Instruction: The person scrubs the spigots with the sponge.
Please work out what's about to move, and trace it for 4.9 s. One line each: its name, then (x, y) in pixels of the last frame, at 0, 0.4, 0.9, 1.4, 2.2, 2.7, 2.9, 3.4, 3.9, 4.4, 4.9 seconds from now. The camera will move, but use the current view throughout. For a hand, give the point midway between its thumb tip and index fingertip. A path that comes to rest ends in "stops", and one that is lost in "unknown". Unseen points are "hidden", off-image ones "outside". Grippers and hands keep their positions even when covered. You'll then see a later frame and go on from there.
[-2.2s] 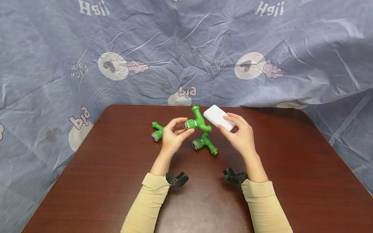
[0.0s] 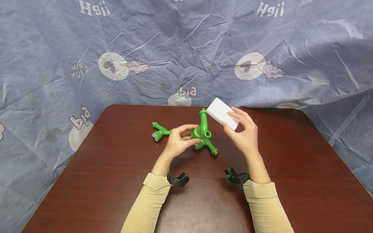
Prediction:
white sponge: (223, 114) (220, 115) (218, 119) (217, 120) (214, 122) (214, 120) (210, 123) (213, 120) (214, 121) (209, 125) (214, 121)
green spigot: (203, 127) (204, 129) (203, 128) (200, 126) (197, 129) (200, 130) (199, 133) (199, 132) (196, 131) stops
right hand: (230, 120) (228, 120) (226, 124) (227, 124) (222, 127) (220, 125) (218, 126) (221, 124) (222, 126) (217, 130) (221, 125)

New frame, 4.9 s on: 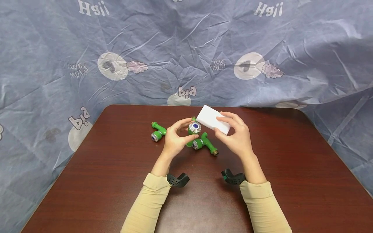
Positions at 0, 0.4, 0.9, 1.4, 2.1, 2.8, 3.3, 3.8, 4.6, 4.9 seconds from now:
white sponge: (213, 120) (213, 121) (208, 122) (207, 122) (206, 123) (209, 121) (206, 122) (209, 121) (208, 119) (202, 123)
right hand: (220, 125) (220, 125) (216, 126) (216, 127) (215, 128) (217, 126) (215, 127) (217, 125) (217, 124) (211, 129)

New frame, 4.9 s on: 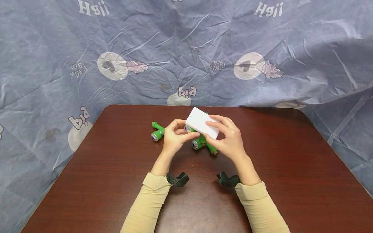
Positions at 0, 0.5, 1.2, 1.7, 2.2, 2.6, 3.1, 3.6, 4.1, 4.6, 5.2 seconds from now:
white sponge: (202, 123) (208, 120) (202, 122) (210, 118) (216, 119) (206, 122) (215, 119) (214, 117) (218, 122) (217, 118) (203, 123)
green spigot: (195, 133) (201, 130) (191, 128) (197, 124) (197, 120) (188, 120) (194, 119) (198, 119) (189, 116) (185, 125) (186, 131)
left hand: (197, 129) (196, 129) (195, 128) (194, 127) (192, 125) (190, 125) (189, 124) (190, 124) (184, 121) (187, 121) (194, 125)
right hand: (211, 129) (216, 125) (211, 128) (218, 124) (222, 123) (216, 127) (223, 124) (222, 123) (226, 126) (226, 123) (213, 129)

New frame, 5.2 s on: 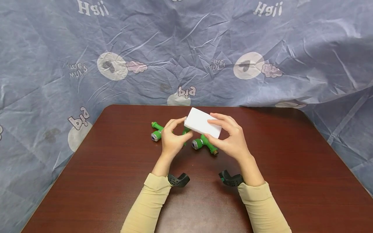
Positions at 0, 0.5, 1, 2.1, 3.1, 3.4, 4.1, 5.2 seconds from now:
white sponge: (203, 123) (206, 120) (219, 114) (221, 114) (220, 114) (220, 115) (220, 115) (201, 121)
green spigot: (159, 131) (159, 131) (159, 131) (159, 131) (159, 131) (161, 130) (159, 130) (193, 126)
left hand: (194, 125) (194, 125) (185, 126) (178, 131) (164, 124) (160, 127) (159, 132) (194, 124)
right hand: (213, 129) (215, 126) (227, 119) (228, 119) (228, 119) (228, 119) (227, 119) (211, 126)

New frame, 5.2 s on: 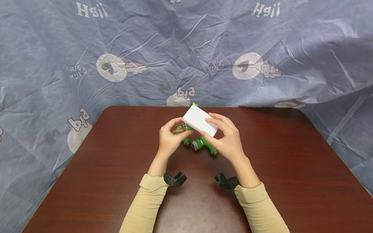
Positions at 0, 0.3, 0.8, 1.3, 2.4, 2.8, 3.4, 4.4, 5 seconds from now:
white sponge: (200, 121) (216, 115) (209, 117) (207, 118) (213, 117) (208, 118) (211, 116) (216, 112) (217, 120)
green spigot: (188, 126) (204, 125) (199, 126) (194, 126) (200, 122) (198, 125) (196, 124) (201, 127) (192, 121)
left hand: (192, 125) (199, 128) (198, 127) (197, 127) (195, 126) (198, 130) (198, 131) (202, 133) (195, 128)
right hand: (209, 127) (221, 120) (217, 122) (216, 123) (222, 122) (217, 124) (219, 124) (224, 119) (225, 124)

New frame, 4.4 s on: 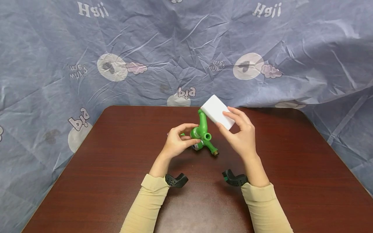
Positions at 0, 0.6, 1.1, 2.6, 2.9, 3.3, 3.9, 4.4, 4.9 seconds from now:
white sponge: (217, 113) (218, 120) (218, 117) hidden (217, 115) (210, 117) (200, 123) (218, 113) (215, 117)
green spigot: (202, 127) (193, 121) (194, 121) (195, 121) (194, 120) (193, 122) (204, 113) (194, 119) (194, 124)
left hand: (202, 134) (196, 129) (196, 129) (191, 122) stops

